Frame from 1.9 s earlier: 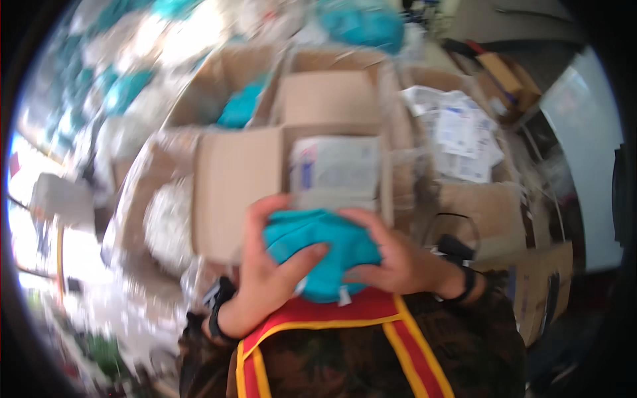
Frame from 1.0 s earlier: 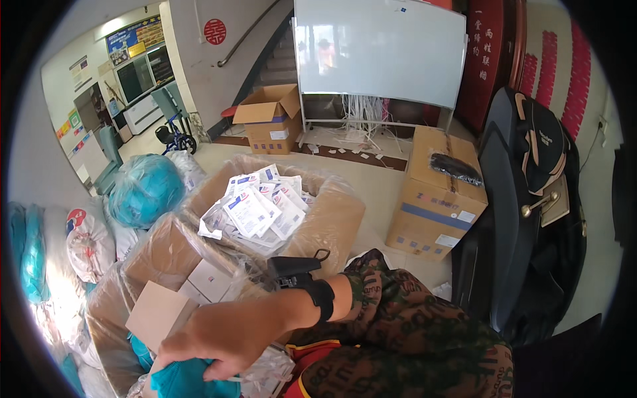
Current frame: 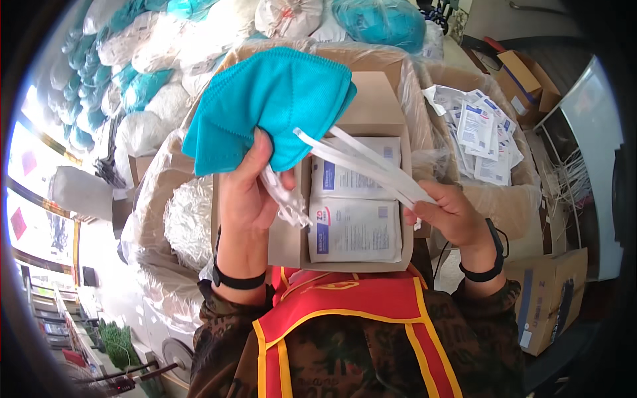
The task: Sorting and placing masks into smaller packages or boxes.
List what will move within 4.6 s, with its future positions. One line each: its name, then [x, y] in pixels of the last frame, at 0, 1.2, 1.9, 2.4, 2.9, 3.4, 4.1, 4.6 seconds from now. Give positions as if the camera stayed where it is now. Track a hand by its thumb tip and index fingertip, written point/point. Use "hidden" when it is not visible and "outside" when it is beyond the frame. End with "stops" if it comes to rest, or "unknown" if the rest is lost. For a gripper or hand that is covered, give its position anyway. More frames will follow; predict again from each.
stack of teal masks with white straps: [271, 107] [356, 263] [360, 273] [352, 271] [309, 274] [297, 261] [308, 253] [329, 275]
left hand: [246, 133]/[274, 113] [310, 255]/[337, 239] [316, 270]/[338, 247] [318, 262]/[333, 244] [283, 270]/[290, 240] [283, 265]/[274, 235] [284, 253]/[311, 242] [304, 266]/[331, 266]
right hand: [413, 209]/[402, 209] [369, 221]/[363, 211] [371, 239]/[373, 230] [379, 233]/[381, 226] [416, 278]/[426, 269] [463, 291]/[474, 278] [432, 194]/[426, 207] [332, 233]/[309, 224]

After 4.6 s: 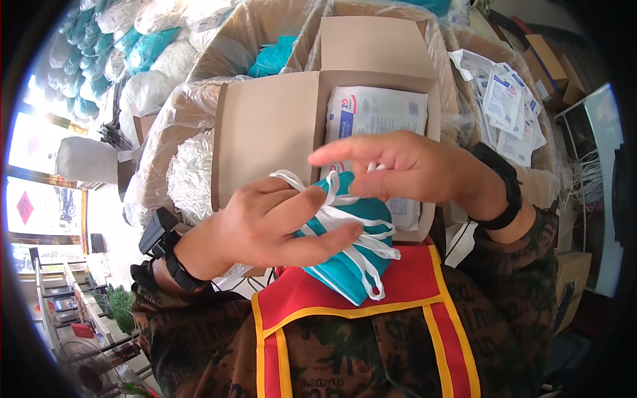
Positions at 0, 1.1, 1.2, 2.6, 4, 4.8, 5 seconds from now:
stack of teal masks with white straps: [346, 239] [338, 226] [340, 228] [244, 56] [233, 49] [330, 216] [322, 193]
left hand: [317, 225]/[349, 227] [306, 219]/[333, 193] [304, 218]/[327, 187] [218, 55]/[286, 61] [187, 62]/[225, 17] [294, 207]/[284, 173] [264, 191]/[268, 162]
right hand: [354, 188]/[327, 176] [397, 202]/[404, 203] [402, 208]/[408, 208] [365, 131]/[350, 178] [372, 206]/[368, 219] [405, 214]/[411, 214] [444, 231]/[440, 235]

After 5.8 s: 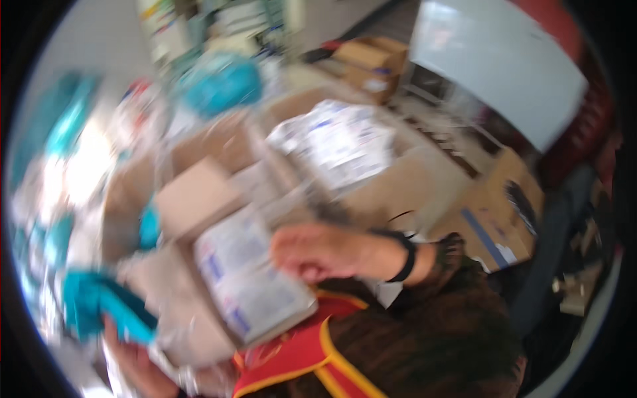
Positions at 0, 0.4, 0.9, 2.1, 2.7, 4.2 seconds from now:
stack of teal masks with white straps: [105, 306] [134, 253] [116, 237] [128, 231] [225, 336] [137, 233]
left hand: [103, 310]/[110, 299] [102, 286]/[108, 261] [101, 247]/[114, 233] [113, 269]/[118, 237] [200, 336]/[196, 320] [109, 267]/[110, 236]
right hand: [280, 255]/[283, 264] [221, 226]/[225, 259] [210, 280]/[218, 303] [234, 292]/[240, 299] [281, 317]/[293, 307] [214, 236]/[211, 257]

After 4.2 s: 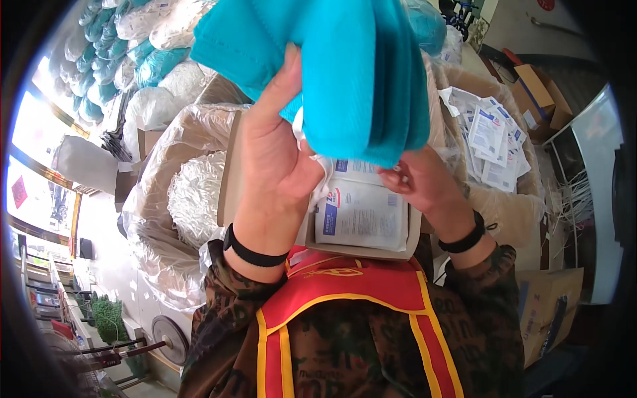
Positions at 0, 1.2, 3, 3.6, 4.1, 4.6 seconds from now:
stack of teal masks with white straps: [328, 70] [208, 97] [332, 200] [304, 202] [301, 198] [354, 198]
handful of small white bits: hidden hidden [482, 205] [490, 208] [493, 281] hidden
left hand: [289, 69]/[314, 43] [216, 115]/[214, 89] [324, 196]/[320, 174] [295, 202]/[295, 183] [289, 190]/[294, 184] [342, 199]/[343, 181]
right hand: [390, 132]/[367, 148] [368, 206]/[361, 223] [487, 183]/[480, 191] [498, 190]/[491, 196] [511, 269]/[504, 268] [494, 204]/[488, 191]

